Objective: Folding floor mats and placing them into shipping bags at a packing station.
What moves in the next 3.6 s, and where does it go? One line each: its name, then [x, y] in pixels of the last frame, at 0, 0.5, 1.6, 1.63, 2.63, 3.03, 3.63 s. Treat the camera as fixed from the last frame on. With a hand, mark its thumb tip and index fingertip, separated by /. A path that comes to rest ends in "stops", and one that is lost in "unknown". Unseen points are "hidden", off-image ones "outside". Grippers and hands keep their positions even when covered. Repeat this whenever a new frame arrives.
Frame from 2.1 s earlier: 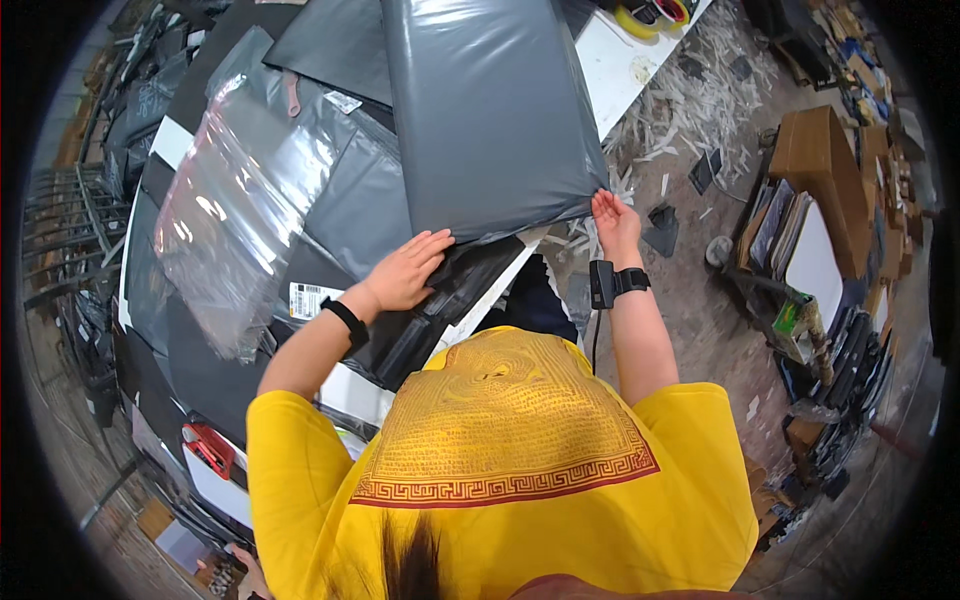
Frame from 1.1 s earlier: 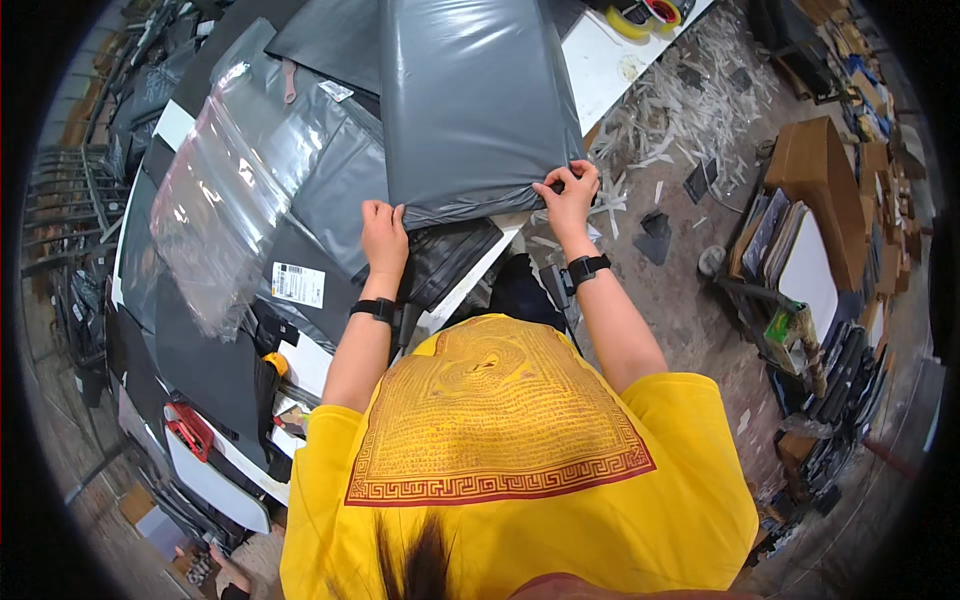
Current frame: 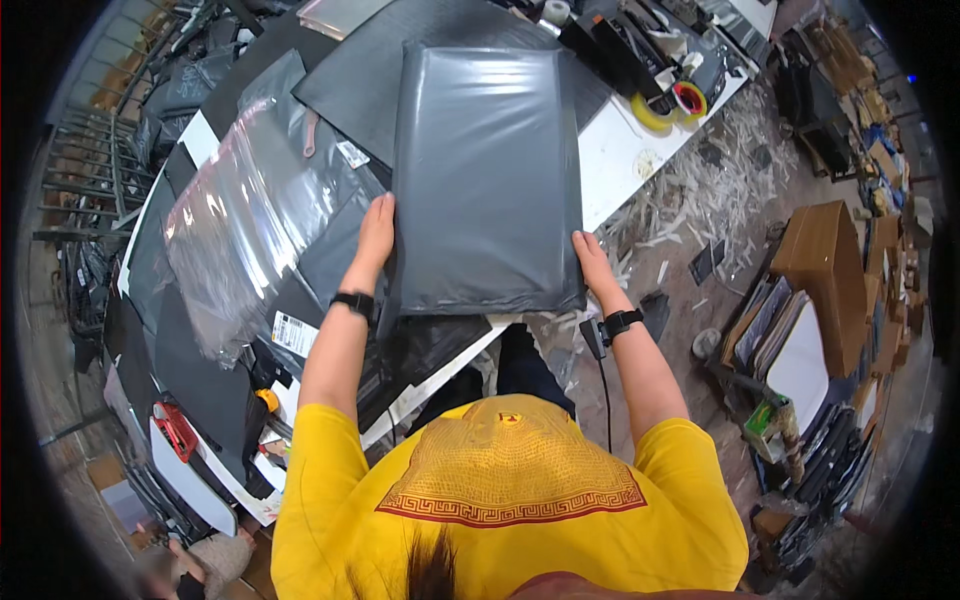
gray plastic-wrapped mat parcel: [487, 180] [497, 195] [483, 262] [477, 268] [509, 261] [507, 266] [487, 249]
left hand: [394, 194]/[398, 200] [411, 76]/[420, 76] [443, 389]/[454, 373] [418, 380]/[427, 365] [208, 367]/[207, 363] [173, 276]/[173, 272] [173, 229]/[173, 230]
right hand: [579, 237]/[581, 234] [472, 303]/[459, 254] [559, 226]/[558, 215] [558, 232]/[558, 220] [564, 279]/[569, 278] [555, 266]/[568, 264] [490, 199]/[516, 203]

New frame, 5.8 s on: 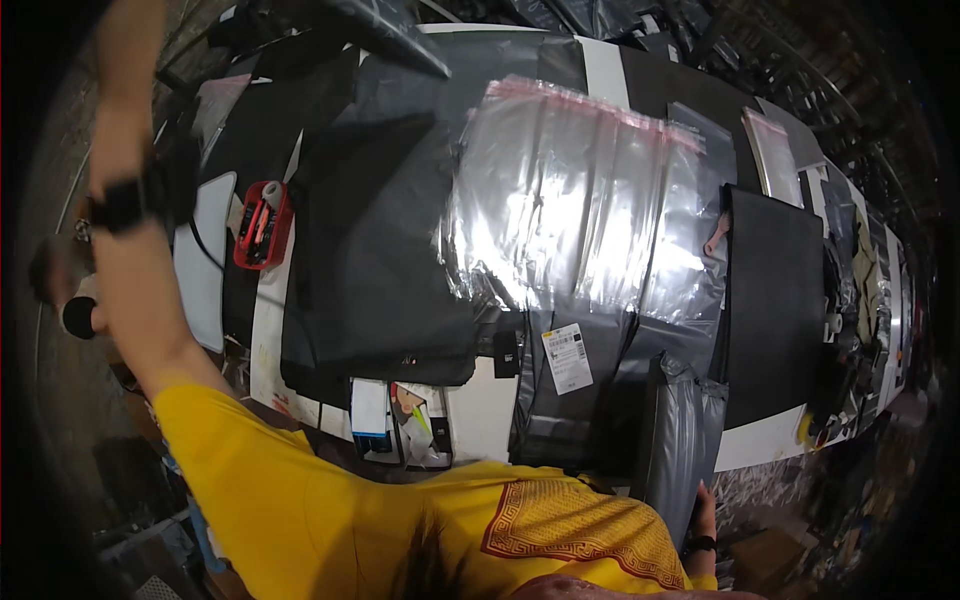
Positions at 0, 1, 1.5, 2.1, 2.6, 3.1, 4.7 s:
gray plastic-wrapped mat parcel: [682, 450] [668, 448] [707, 474] [689, 490] [695, 472] [620, 498] [674, 474]
large gray outer shipping bag: [367, 27] [435, 169] [440, 213] [578, 265] [568, 380] [566, 399] [623, 398]
right hand: [703, 482]/[692, 481] [700, 480]/[693, 475] [725, 501]/[722, 496] [724, 522]/[723, 512] [754, 480]/[754, 466] [665, 460]/[672, 432] [736, 468]/[744, 464]

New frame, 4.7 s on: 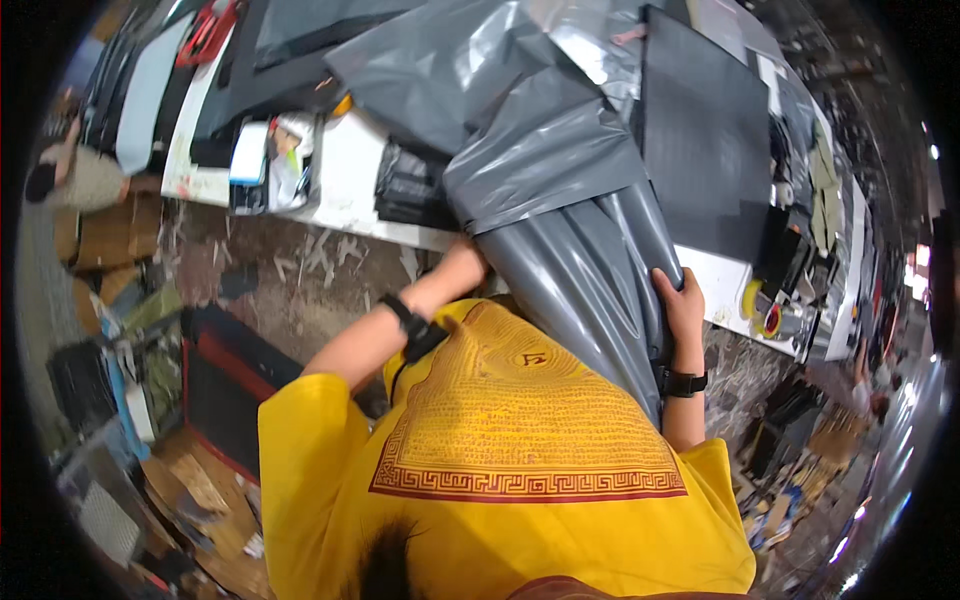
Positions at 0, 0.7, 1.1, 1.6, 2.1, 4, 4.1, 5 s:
gray plastic-wrapped mat parcel: [578, 270] [625, 254] [594, 270] [580, 275] hidden hidden hidden hidden
large gray outer shipping bag: [487, 105] [728, 142] [712, 181] [692, 201] [630, 256] [646, 247] [644, 250] [639, 292]
thin adhesive backing strip: hidden hidden hidden hidden hidden [613, 402] [613, 402] [440, 396]
left hand: [488, 246]/[493, 231] [658, 147]/[649, 155] [621, 174]/[610, 181] [589, 156]/[583, 163] [470, 295]/[464, 289] [621, 375]/[622, 368] [621, 377]/[622, 370] [403, 384]/[404, 381]
right hand: [660, 272]/[672, 279] [691, 312]/[689, 328] [687, 269]/[706, 279] [672, 305]/[668, 296] [585, 403]/[588, 396] [619, 376]/[617, 370] [620, 376]/[619, 369] [626, 372]/[623, 375]

